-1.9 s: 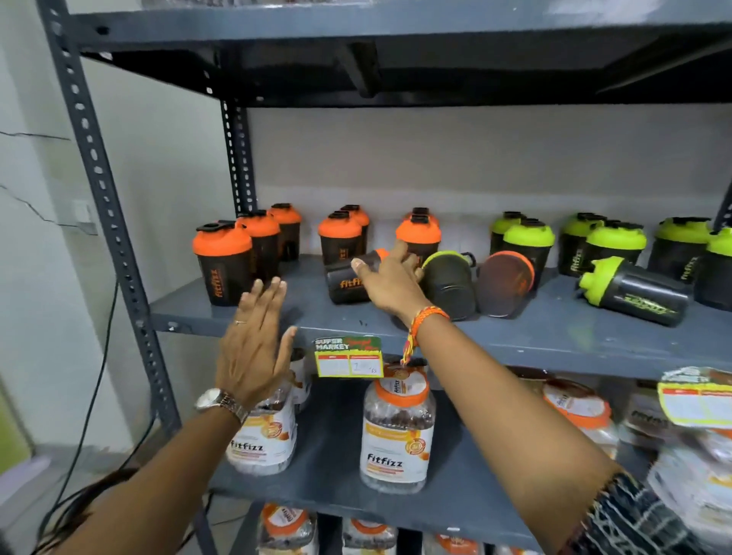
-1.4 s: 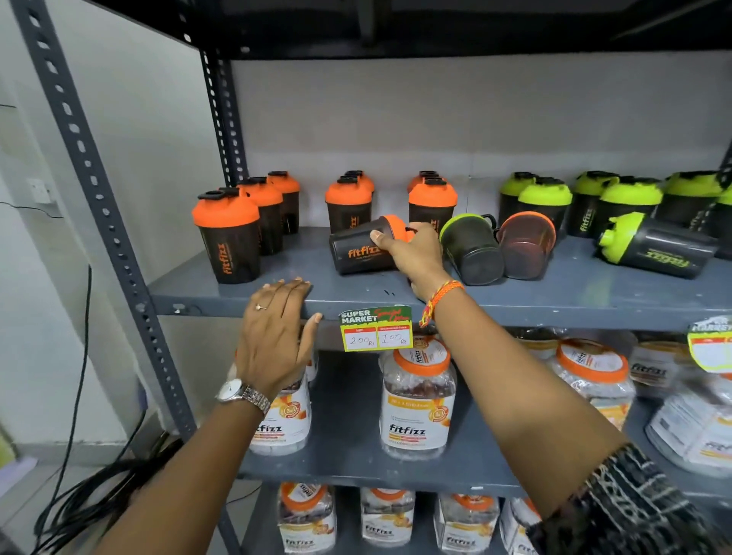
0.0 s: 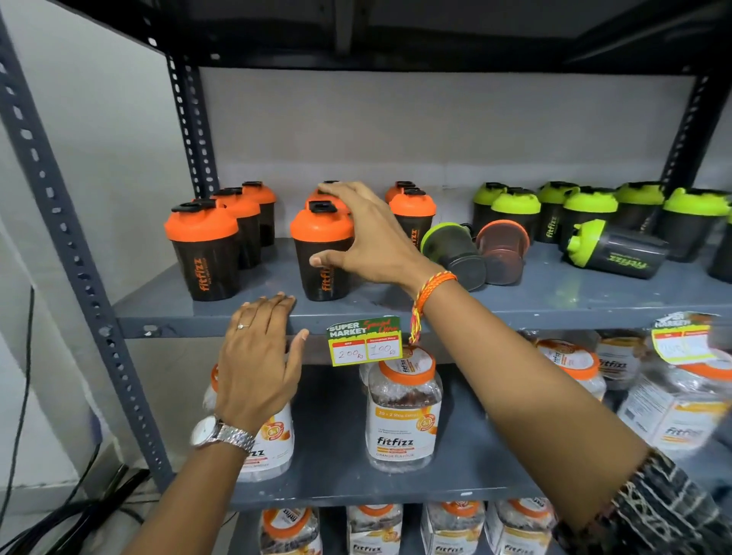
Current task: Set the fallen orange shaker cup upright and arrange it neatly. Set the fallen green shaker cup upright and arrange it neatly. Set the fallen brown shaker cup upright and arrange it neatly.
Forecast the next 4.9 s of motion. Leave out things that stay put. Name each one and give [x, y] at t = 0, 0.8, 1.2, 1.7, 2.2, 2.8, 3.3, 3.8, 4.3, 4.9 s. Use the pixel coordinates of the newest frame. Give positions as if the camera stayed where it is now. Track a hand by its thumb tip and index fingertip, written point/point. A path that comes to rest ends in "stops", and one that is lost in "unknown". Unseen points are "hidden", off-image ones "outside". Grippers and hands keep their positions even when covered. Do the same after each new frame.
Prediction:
black shaker cup with green lid: [455, 255] [456, 260] [474, 231] [595, 215] [572, 242] stops
brownish shaker cup with orange lid: [502, 252] [502, 252] [502, 252] [502, 252] [502, 252] [502, 252] [507, 236] [474, 256] [465, 251] [444, 242]
left hand: [299, 331]/[287, 303] [476, 332]/[445, 302] [476, 334]/[446, 304] [508, 331]/[473, 302] [504, 332]/[476, 302] [501, 335]/[472, 301] [457, 341]/[431, 302] [454, 345]/[433, 302] stops
right hand: [313, 261]/[328, 189] [422, 250]/[450, 238] [453, 207]/[464, 224] [590, 209]/[605, 186] [572, 244]/[596, 205] [598, 253]/[619, 237] [476, 262]/[504, 233] [468, 240]/[495, 225] [463, 245]/[497, 231] [426, 269]/[493, 199]

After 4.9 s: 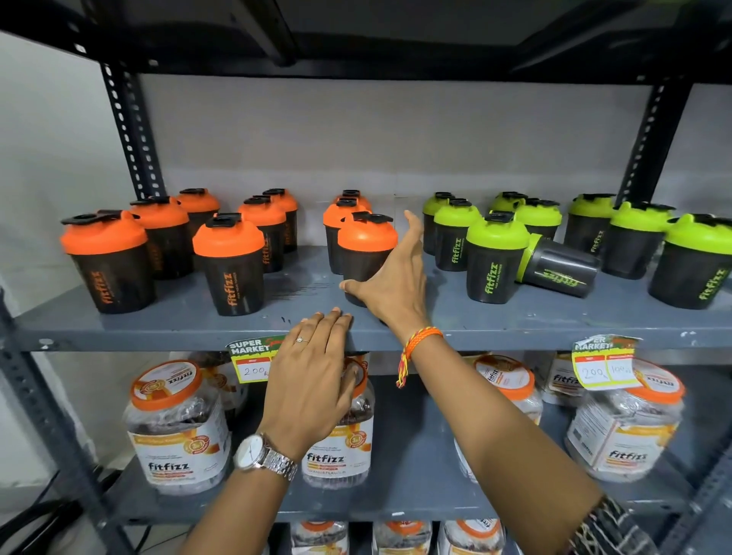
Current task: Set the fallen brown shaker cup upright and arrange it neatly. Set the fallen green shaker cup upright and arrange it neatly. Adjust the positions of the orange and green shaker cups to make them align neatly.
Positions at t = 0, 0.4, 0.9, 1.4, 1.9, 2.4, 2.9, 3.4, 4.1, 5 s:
black shaker cup with green lid: [558, 267] [558, 267] [540, 265] [528, 265] [552, 251] [550, 256] [559, 262] [568, 261] [577, 262] [593, 263]
left hand: [354, 366]/[341, 320] [356, 365]/[338, 320] [473, 351]/[450, 311] [485, 350]/[460, 318] [491, 350]/[463, 320] [491, 305]/[461, 290] [488, 302]/[464, 259] [499, 307]/[467, 263] [489, 309]/[462, 274] [445, 315]/[439, 273]
right hand: [338, 285]/[407, 214] [371, 284]/[429, 214] [550, 245]/[574, 224] [556, 272]/[579, 276] [597, 257]/[580, 269] [584, 290]/[573, 264] [591, 307]/[586, 266] [593, 304]/[588, 265] [594, 304]/[592, 266] [603, 310]/[666, 249]

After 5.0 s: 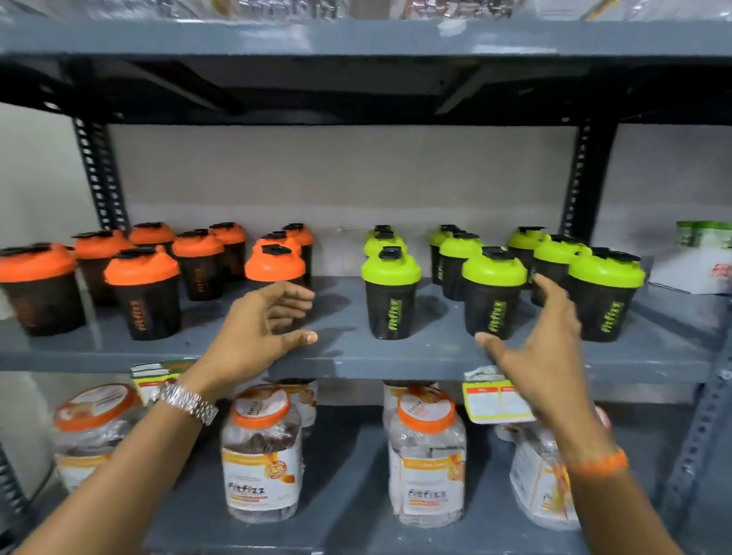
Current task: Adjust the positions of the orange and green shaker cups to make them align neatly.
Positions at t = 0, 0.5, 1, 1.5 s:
brownish shaker cup with orange lid: [276, 281] [276, 281] [246, 289] [242, 294]
left hand: [316, 342]/[314, 301] [142, 342]/[99, 294] [148, 336]/[149, 283] [143, 340]/[141, 296]
right hand: [477, 339]/[534, 280] [272, 336]/[308, 283] [220, 331]/[270, 285] [239, 335]/[267, 292]

